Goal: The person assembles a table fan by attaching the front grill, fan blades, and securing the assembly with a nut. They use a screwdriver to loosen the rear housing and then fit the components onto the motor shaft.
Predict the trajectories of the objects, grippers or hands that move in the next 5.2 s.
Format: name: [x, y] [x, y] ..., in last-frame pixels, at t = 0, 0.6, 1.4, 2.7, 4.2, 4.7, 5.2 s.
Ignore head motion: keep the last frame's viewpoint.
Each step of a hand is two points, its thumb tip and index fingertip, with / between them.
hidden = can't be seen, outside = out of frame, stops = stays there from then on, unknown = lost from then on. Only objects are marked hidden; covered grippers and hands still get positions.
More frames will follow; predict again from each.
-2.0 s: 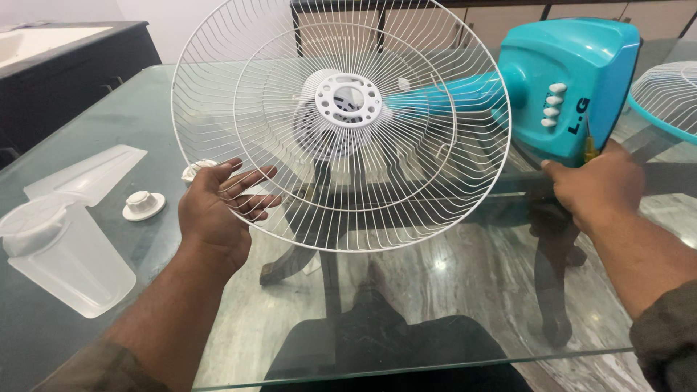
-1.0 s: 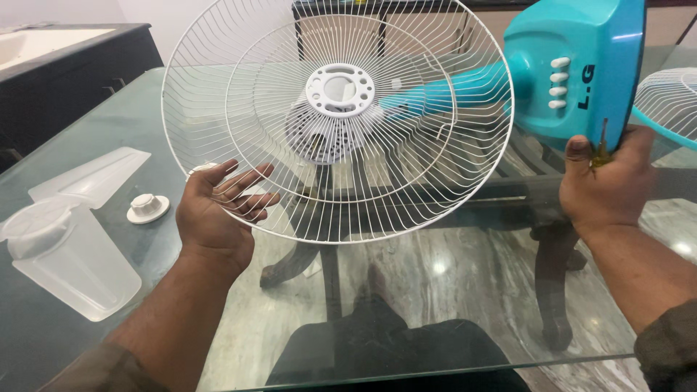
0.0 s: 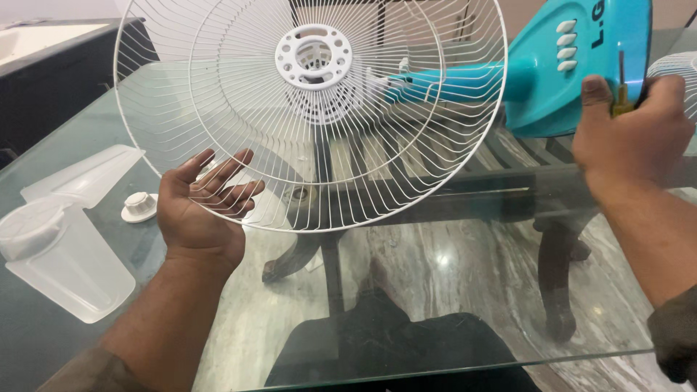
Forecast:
white wire fan grill: [313, 65] [316, 73] [323, 67] [323, 69] [326, 72] [333, 67] [329, 55]
teal table fan body: [516, 78] [512, 78] [510, 80] [507, 78] [517, 81] [527, 87] [532, 79]
yellow screwdriver: [622, 94] [630, 64] [654, 49] [464, 132] [601, 122] [631, 120] [626, 116]
left hand: [188, 163]/[215, 148] [215, 163]/[227, 151] [226, 155]/[229, 157] [227, 159]/[228, 151] [227, 161]/[230, 156] [210, 136]/[233, 143] [168, 113]/[181, 112]
right hand: [590, 104]/[635, 104] [590, 60]/[633, 75] [607, 49]/[646, 37] [430, 127]/[443, 124] [551, 99]/[599, 93] [581, 95]/[636, 96] [581, 94]/[634, 96]

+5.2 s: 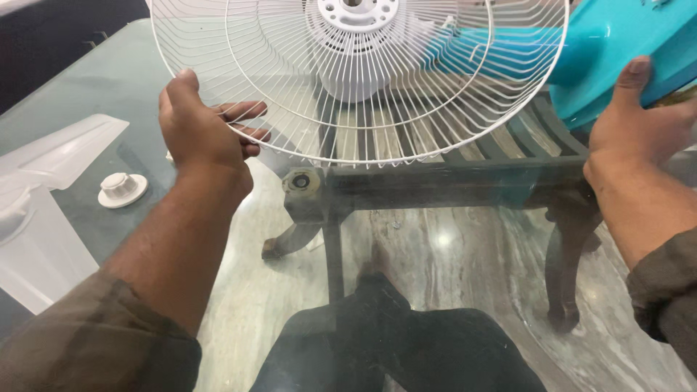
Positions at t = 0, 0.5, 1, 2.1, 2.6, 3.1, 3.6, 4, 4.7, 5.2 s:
white wire fan grill: [357, 20] [348, 25] [355, 33] [357, 31] [350, 35] [350, 31] [354, 27] [357, 30] [353, 36] [356, 39]
teal table fan body: [573, 54] [564, 57] [571, 60] [571, 61] [564, 60] [560, 58] [561, 57] [563, 55] [556, 49] [559, 44]
yellow screwdriver: [677, 97] [670, 97] [676, 101] [675, 100] [672, 99] [675, 96] [678, 96] [693, 90] outside [537, 108]
left hand: [183, 78]/[195, 79] [161, 53]/[174, 53] [166, 47]/[178, 68] [168, 37]/[185, 48] [207, 98]/[162, 47] [222, 110]/[170, 66] [225, 104]/[186, 65] [222, 108]/[187, 67] [237, 125]/[186, 86] [237, 132]/[184, 88]
right hand: [629, 71]/[687, 75] [624, 70]/[679, 80] [625, 76]/[672, 81] [627, 73]/[678, 83] [618, 79]/[667, 93] [623, 71]/[670, 93] [624, 68]/[666, 95] [626, 67]/outside [636, 24]/outside [474, 125]/[524, 108]

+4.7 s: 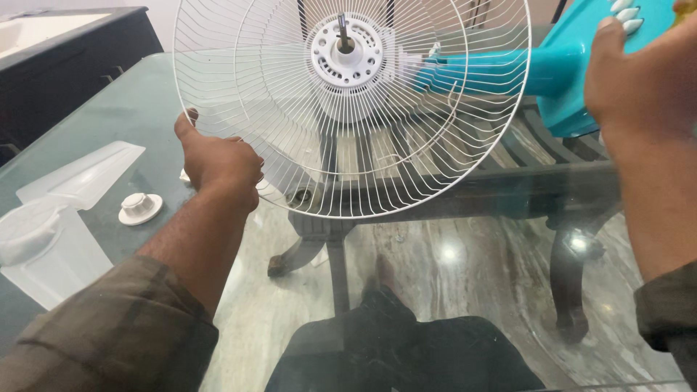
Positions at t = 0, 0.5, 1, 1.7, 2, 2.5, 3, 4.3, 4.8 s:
yellow screwdriver: [684, 9] [529, 128] [539, 126] [543, 126] [538, 125] [526, 127] stops
white plastic ring nut: [186, 175] [186, 175] [186, 175] [186, 175] [186, 175] [186, 175] hidden [217, 174] [173, 138]
left hand: [239, 150]/[190, 114] [239, 157]/[189, 116] [269, 146]/[189, 119] [274, 152]/[198, 129] [261, 136]/[200, 120] [262, 137]/[198, 116] [231, 132]/[183, 121] [219, 178]/[192, 148] [164, 136]/[147, 128]
right hand: [621, 45]/[668, 19] [468, 144]/[516, 127] [490, 127]/[517, 129] [503, 114]/[514, 128] [501, 115]/[508, 132] [478, 150]/[497, 140] [484, 149]/[502, 140] [484, 144]/[506, 135] [484, 144]/[506, 134]

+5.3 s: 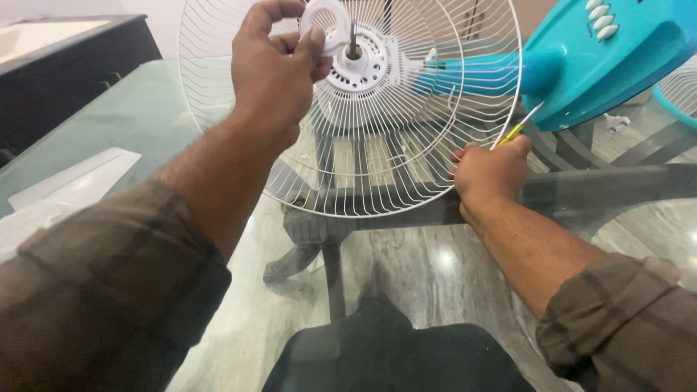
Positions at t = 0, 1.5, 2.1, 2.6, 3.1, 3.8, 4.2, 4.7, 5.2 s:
white plastic ring nut: [326, 26] [353, 50] [355, 48] [351, 51] stops
left hand: [317, 29]/[304, 9] [359, 76]/[346, 34] [367, 64]/[348, 30] [354, 75]/[340, 32] [362, 72]/[339, 34] [346, 76]/[343, 34] [359, 80]/[345, 39] [356, 80]/[344, 36] [351, 83]/outside

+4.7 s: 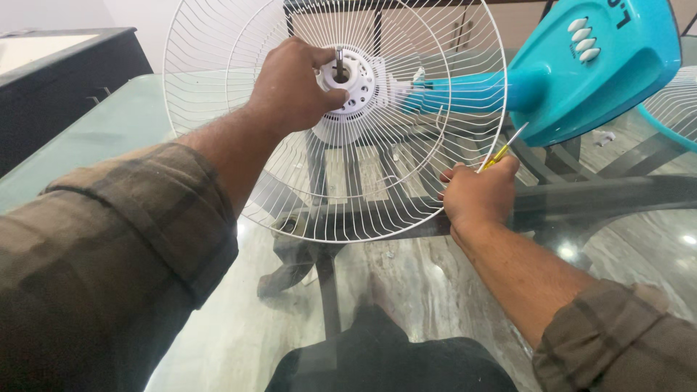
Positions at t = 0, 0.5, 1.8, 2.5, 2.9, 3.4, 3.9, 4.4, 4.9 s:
left hand: [344, 100]/[332, 57] [339, 103]/[328, 20] [340, 91]/[296, 43] [339, 102]/[272, 36] [330, 96]/[268, 44] [324, 92]/[276, 53] [251, 123]/[209, 81] [252, 173]/[222, 156] [229, 182]/[229, 164]

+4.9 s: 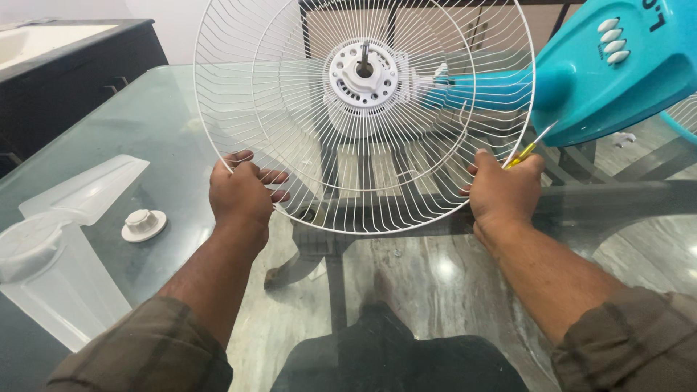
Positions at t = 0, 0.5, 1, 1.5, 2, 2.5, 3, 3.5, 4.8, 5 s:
yellow screwdriver: [528, 150] [518, 173] [514, 179] [517, 182] [520, 185] hidden hidden hidden hidden hidden
left hand: [251, 170]/[250, 152] [240, 154]/[245, 154] stops
right hand: [483, 152]/[507, 155] [522, 180]/[530, 173] [536, 161]/[557, 155] [419, 152]/[406, 103] [396, 163]/[358, 106] [394, 146]/[384, 134] [396, 128]/[388, 93] [395, 131]/[381, 97] [396, 141]/[385, 123] [379, 174]/[356, 155]

